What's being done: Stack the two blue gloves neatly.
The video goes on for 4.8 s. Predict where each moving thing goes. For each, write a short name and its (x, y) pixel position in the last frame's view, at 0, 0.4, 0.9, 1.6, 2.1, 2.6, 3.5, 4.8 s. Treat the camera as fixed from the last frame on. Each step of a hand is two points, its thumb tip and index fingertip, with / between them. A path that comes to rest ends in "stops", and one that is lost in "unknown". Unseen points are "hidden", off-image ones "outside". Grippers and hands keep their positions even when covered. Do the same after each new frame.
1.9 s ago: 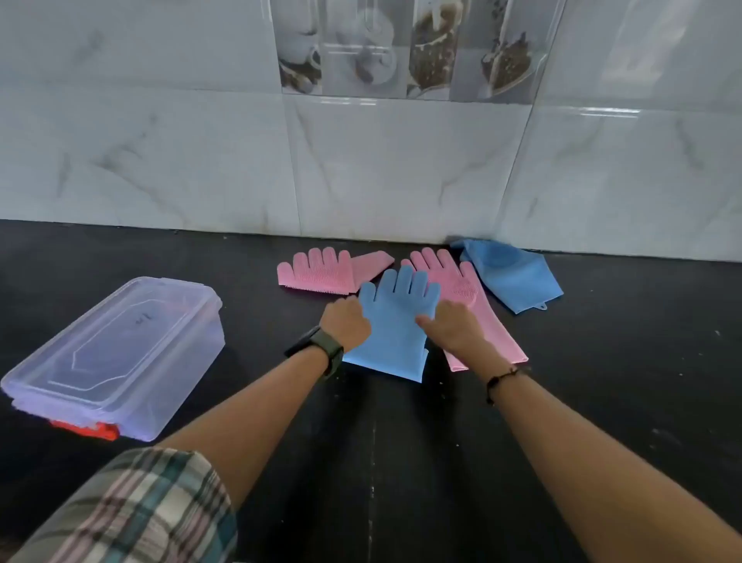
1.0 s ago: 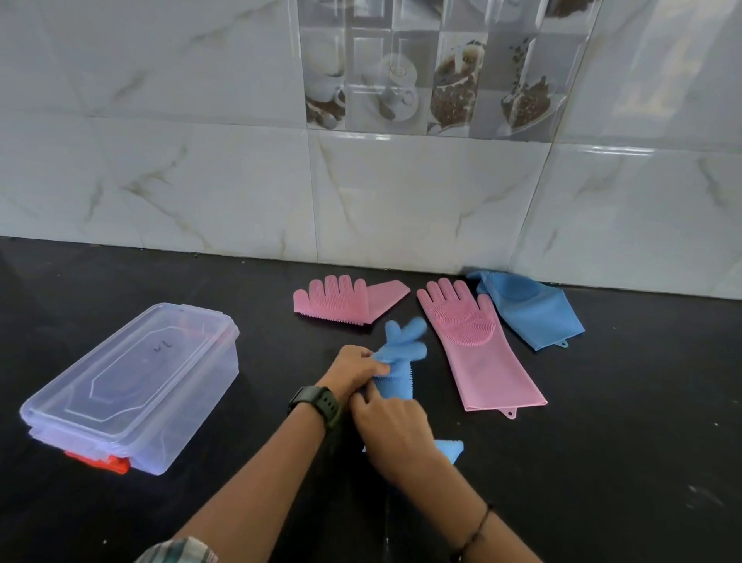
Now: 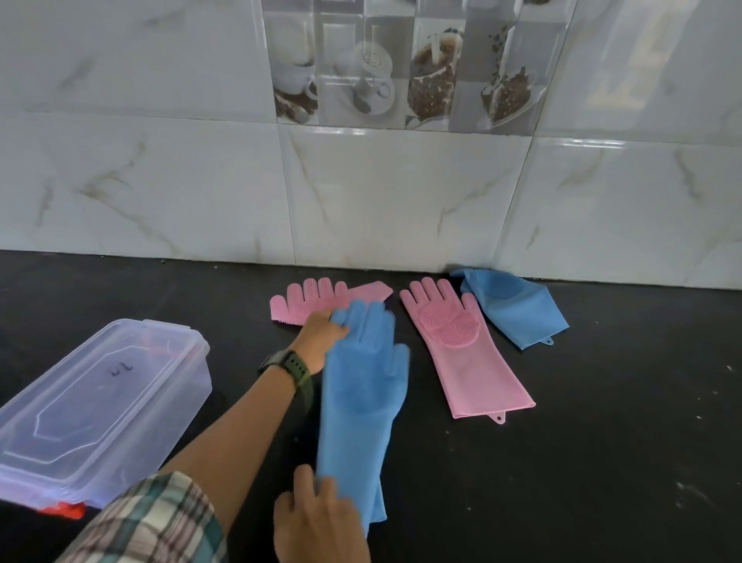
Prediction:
blue rubber glove: (357, 418) (355, 425) (366, 358) (366, 358) hidden hidden hidden hidden
blue rubber glove: (515, 305) (515, 305) (511, 303) (475, 340) (358, 412) (347, 425) (341, 432) (348, 389)
left hand: (348, 334)/(359, 324) (337, 337)/(334, 334) (427, 321)/(435, 317) (434, 321)/(444, 285) (336, 357)/(342, 358) (333, 361)/(338, 349) (279, 503)/(316, 488) (304, 406)/(332, 389)
right hand: (461, 290)/(446, 286) (469, 290)/(477, 300) (535, 309)/(549, 312) (439, 359)/(431, 357) (315, 559)/(346, 495) (412, 321)/(404, 308) (419, 532)/(384, 501) (409, 434)/(382, 394)

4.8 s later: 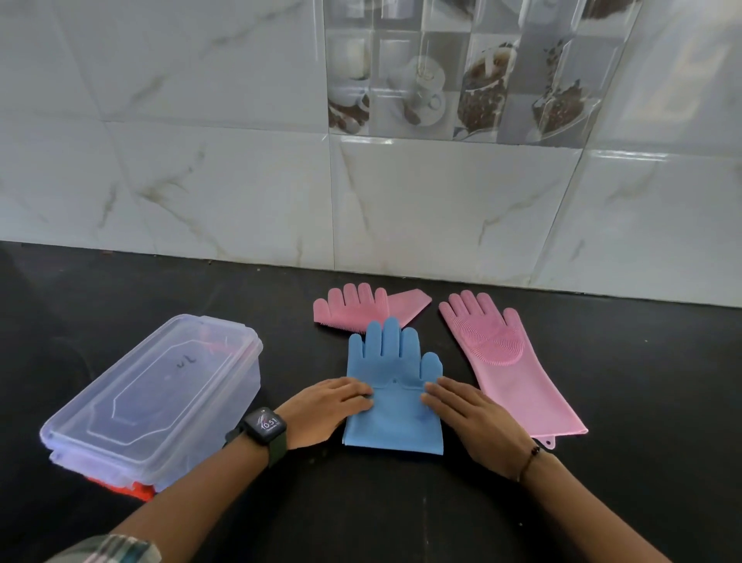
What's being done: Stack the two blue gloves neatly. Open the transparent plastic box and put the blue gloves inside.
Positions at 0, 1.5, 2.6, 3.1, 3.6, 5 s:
blue rubber glove: (394, 395) (435, 436) (451, 451) (451, 451) (451, 451) (257, 350)
transparent plastic box with red latches: (165, 418) (165, 418) (276, 400) (272, 384) stops
transparent plastic lid: (153, 389) (153, 389) (272, 356) (272, 401) (280, 498) (263, 492)
left hand: (348, 409)/(376, 394) (403, 410)/(371, 403) (191, 386)/(176, 396) (132, 439)/(167, 416) (198, 472)/(198, 448) (229, 308)/(235, 333)
right hand: (453, 444)/(427, 402) (458, 412)/(493, 423) (327, 349)/(337, 352) (344, 405)/(343, 388) (370, 477)/(357, 436) (299, 344)/(294, 339)

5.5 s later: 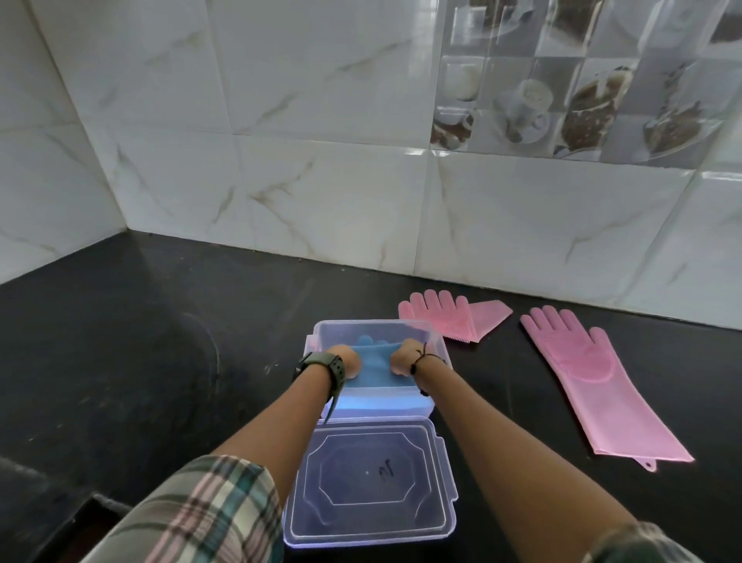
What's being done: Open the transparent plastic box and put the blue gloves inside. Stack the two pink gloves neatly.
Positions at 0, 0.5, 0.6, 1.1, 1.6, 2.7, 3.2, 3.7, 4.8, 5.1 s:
pink rubber glove: (601, 387) (601, 387) (601, 387) (619, 382) (659, 411) (659, 411) (659, 411) hidden hidden hidden
pink rubber glove: (454, 317) (454, 317) (454, 317) (454, 317) (454, 317) (629, 290) (623, 407) (608, 423) (624, 417) (623, 397)
left hand: (350, 361)/(348, 355) (422, 296)/(407, 306) (475, 306)/(467, 322) (586, 412)/(595, 406) (539, 373)/(549, 367) (609, 274)/(624, 269) (595, 327)/(596, 332) (564, 363)/(542, 338) (581, 454)/(594, 447) (558, 440)/(579, 412)
right hand: (397, 360)/(400, 354) (510, 312)/(484, 305) (522, 321)/(521, 317) (656, 427)/(647, 417) (593, 348)/(609, 361) (663, 290)/(662, 277) (654, 413)/(644, 401) (638, 425)/(643, 409) (682, 482)/(665, 470) (677, 403)/(655, 410)

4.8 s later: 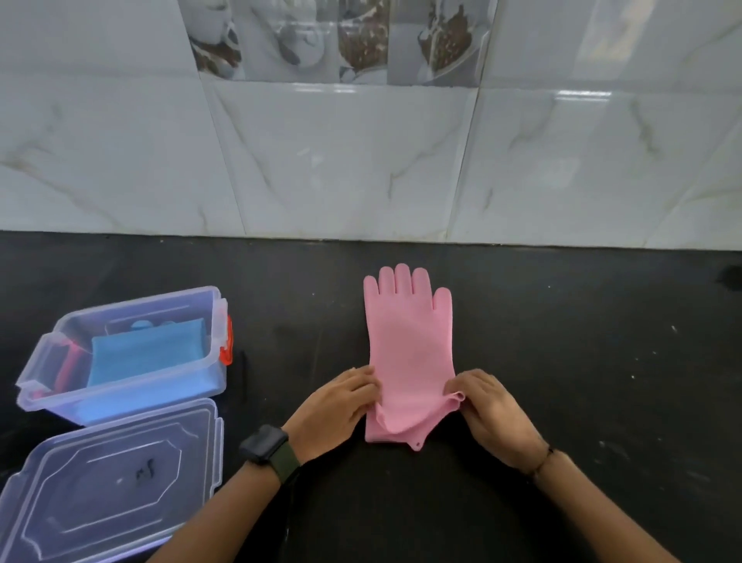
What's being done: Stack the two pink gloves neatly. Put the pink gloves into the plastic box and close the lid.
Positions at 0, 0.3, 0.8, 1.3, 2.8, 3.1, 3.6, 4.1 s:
pink rubber glove: (409, 354) (414, 334) (409, 329) (409, 327) (409, 332) (407, 329) (369, 358) (106, 323)
left hand: (371, 398)/(388, 388) (356, 389)/(378, 356) (368, 334)/(362, 349) (374, 325)/(368, 316) (385, 308)/(373, 324) (390, 325)/(358, 325) (349, 368)/(344, 364) (89, 341)/(106, 320)
right hand: (455, 404)/(442, 396) (459, 331)/(445, 340) (461, 330)/(459, 309) (457, 377)/(439, 344) (452, 319)/(453, 317) (446, 313)/(464, 329) (389, 352)/(386, 355) (150, 317)/(152, 314)

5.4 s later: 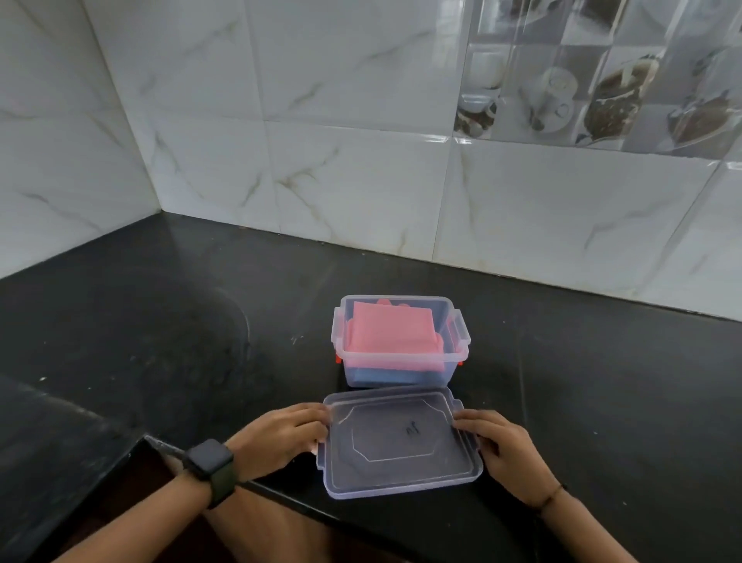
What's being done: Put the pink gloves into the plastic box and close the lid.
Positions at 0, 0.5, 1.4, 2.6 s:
blue rubber glove: (394, 376) (394, 376) (394, 376) (541, 342)
pink rubber glove: (393, 331) (393, 331) (393, 331) (557, 299)
transparent plastic box with red latches: (399, 342) (399, 342) (397, 357) (539, 323)
transparent plastic lid: (399, 441) (404, 315) (397, 330) (538, 306)
left hand: (321, 452)/(325, 446) (346, 300)/(343, 319) (343, 321)/(337, 325) (488, 282)/(486, 294)
right hand: (479, 433)/(450, 420) (472, 291)/(465, 310) (455, 315)/(457, 318) (603, 291)/(595, 305)

